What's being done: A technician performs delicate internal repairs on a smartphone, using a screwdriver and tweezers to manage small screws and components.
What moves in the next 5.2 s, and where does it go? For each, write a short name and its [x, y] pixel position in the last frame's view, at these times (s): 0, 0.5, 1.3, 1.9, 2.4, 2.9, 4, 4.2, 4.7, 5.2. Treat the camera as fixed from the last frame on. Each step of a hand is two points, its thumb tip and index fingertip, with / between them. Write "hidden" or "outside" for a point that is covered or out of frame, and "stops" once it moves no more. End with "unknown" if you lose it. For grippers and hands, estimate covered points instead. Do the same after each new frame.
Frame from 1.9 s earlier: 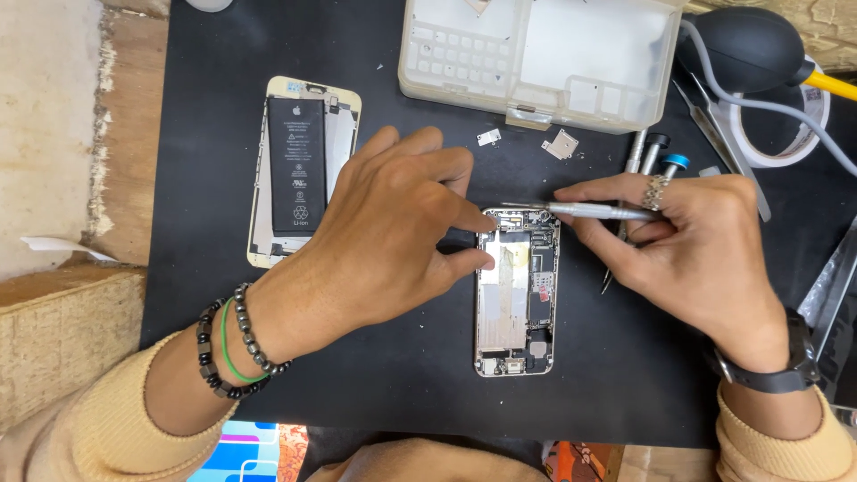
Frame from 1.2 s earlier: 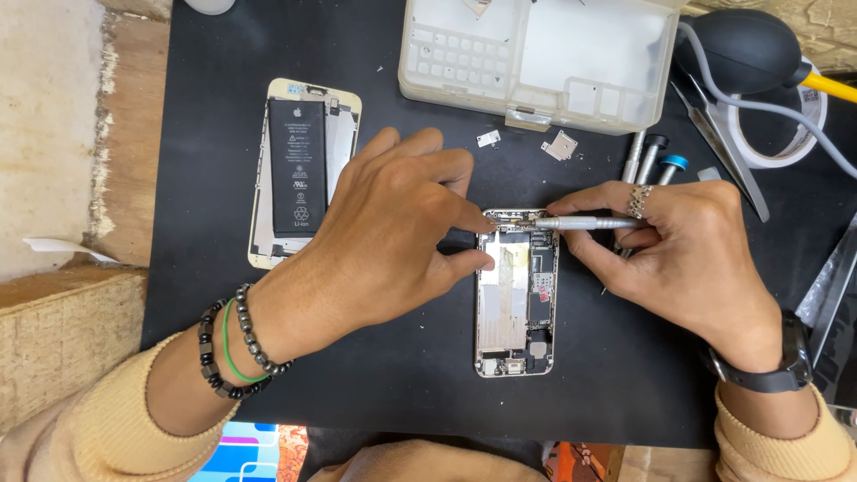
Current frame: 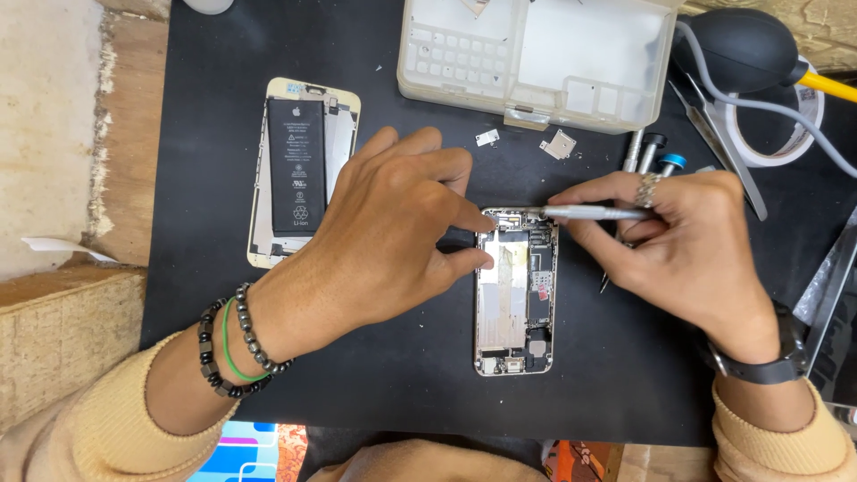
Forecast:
silver precision screwdriver with red cap: [589, 212] [590, 210] [589, 217] [589, 206] [613, 191] [608, 189] [554, 190] [558, 186] [555, 184] [552, 182]
left hand: [495, 265]/[493, 229] [494, 264]/[495, 230] [495, 263]/[495, 229] [494, 265]/[494, 229] [491, 268]/[493, 204] [497, 231]/[491, 206] [502, 217]/[492, 211] [499, 216]/[489, 218] [493, 211]/[489, 219] [483, 231]/[495, 235]
right hand: [569, 211]/[559, 205] [575, 211]/[558, 210] [563, 219]/[556, 207] [575, 213]/[563, 206] [608, 204]/[613, 198] [581, 204]/[595, 208] [511, 218]/[531, 222] [506, 220]/[539, 226] [508, 221]/[536, 225] [514, 220]/[534, 224]

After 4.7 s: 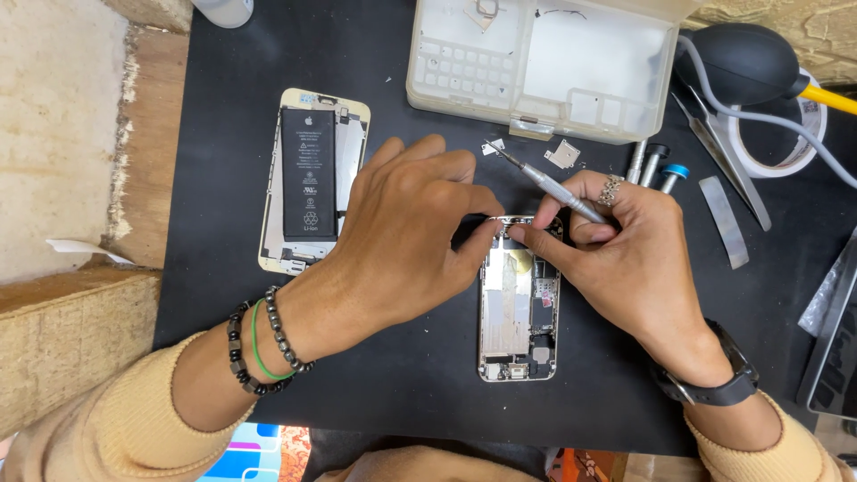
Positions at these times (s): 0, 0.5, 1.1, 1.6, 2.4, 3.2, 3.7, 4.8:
silver precision screwdriver with red cap: [558, 191] [556, 189] [578, 181] [616, 263] [624, 299] [579, 394] [559, 389] [687, 303]
small narrow metal bracket: [502, 228] [495, 237] [492, 235] [495, 233] [393, 204] [393, 204] [393, 204] hidden
left hand: [497, 217]/[493, 225] [487, 237]/[499, 241] [483, 228]/[484, 251] [498, 237]/[495, 239] [536, 307]/[525, 213] [528, 304]/[525, 224] [527, 294]/[528, 223] [356, 281]/[385, 286]
right hand: [511, 227]/[539, 232] [517, 226]/[537, 230] [544, 212]/[546, 220] [570, 271]/[578, 264] [569, 301]/[591, 279] [548, 356]/[558, 335] [551, 359]/[552, 334] [697, 310]/[698, 300]

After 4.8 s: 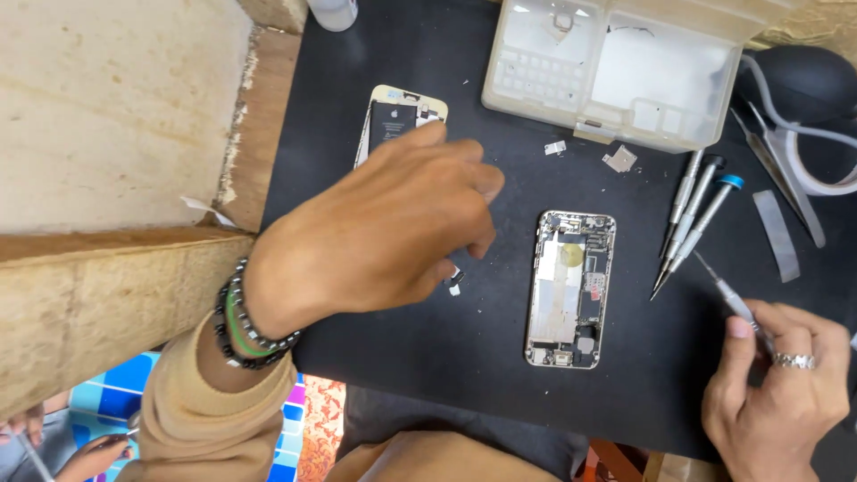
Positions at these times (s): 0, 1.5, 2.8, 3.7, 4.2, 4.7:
silver precision screwdriver with red cap: [738, 307] [720, 315] [764, 242] [729, 246] stops
small black and silver camera module: hidden [494, 259] [566, 242] [578, 231] [605, 227] [688, 228]
left hand: [430, 255]/[457, 260] [475, 242]/[470, 257] [546, 237]/[556, 235] [567, 227]/[573, 227] [599, 225]/[615, 212] [691, 232]/[698, 227]
right hand: [749, 313]/[749, 305] [717, 315]/[749, 301] [765, 241]/[768, 251] [702, 276]/[745, 274] [744, 268]/[774, 273] [676, 225]/[708, 222]

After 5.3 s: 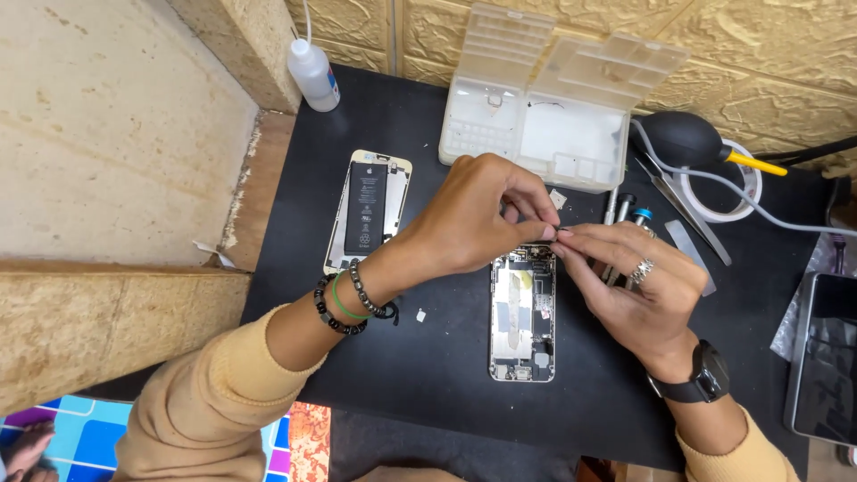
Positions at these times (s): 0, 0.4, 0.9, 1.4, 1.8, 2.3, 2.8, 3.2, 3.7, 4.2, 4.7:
small black and silver camera module: [556, 237] [555, 228] [556, 238] [540, 240] [540, 242] [545, 238] [549, 240] [547, 237] [545, 242] stops
left hand: [557, 230]/[557, 233] [529, 218]/[556, 209] [511, 196]/[531, 196] [502, 232]/[521, 239] [497, 235]/[517, 242] [491, 235]/[521, 235] [552, 243]/[548, 231] [546, 237]/[538, 236] [535, 242]/[540, 236] [538, 234]/[531, 238] [535, 230]/[519, 241]
right hand: [553, 242]/[563, 241] [560, 238]/[565, 230] [563, 245]/[567, 235] [549, 248]/[548, 243] [548, 247]/[548, 242] [547, 247]/[554, 234] [556, 242]/[561, 244] [551, 240]/[559, 238] [552, 247]/[556, 236] [550, 250]/[552, 240] [545, 253]/[546, 243]

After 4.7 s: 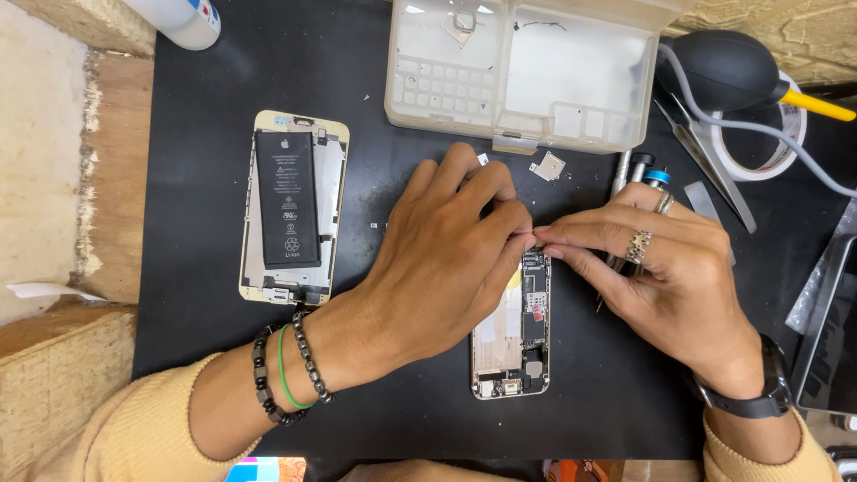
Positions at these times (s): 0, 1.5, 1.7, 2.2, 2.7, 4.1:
left hand: [530, 227]/[508, 241] [526, 209]/[512, 231] [493, 213]/[514, 230] [483, 218]/[475, 265] [488, 219]/[475, 264] [503, 214]/[485, 261]
right hand: [544, 256]/[545, 241] [553, 225]/[573, 235] [545, 228]/[559, 231] [543, 229]/[550, 232] [546, 226]/[572, 257] [542, 246]/[549, 241]

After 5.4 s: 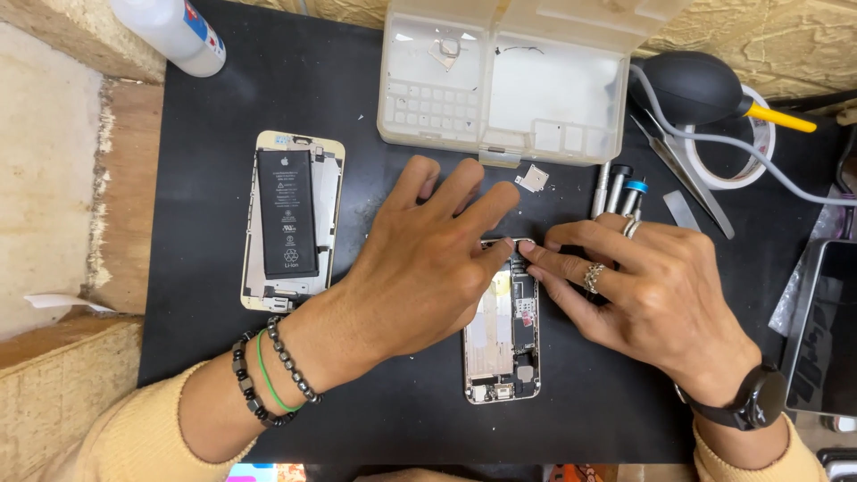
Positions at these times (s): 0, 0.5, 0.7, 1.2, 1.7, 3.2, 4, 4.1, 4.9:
left hand: [471, 234]/[467, 262] [493, 238]/[475, 262] [471, 241]/[461, 268] [454, 194]/[491, 227] [433, 190]/[461, 223] [469, 255]/[465, 264] [515, 256]/[482, 253] [518, 256]/[481, 258] [522, 266]/[510, 269]
right hand: [532, 264]/[537, 259] [539, 250]/[538, 239] [538, 249]/[543, 252] [526, 254]/[538, 260] [521, 255]/[530, 256] [534, 240]/[532, 237] [531, 252]/[531, 236] [532, 255]/[531, 239] [534, 269]/[525, 260]

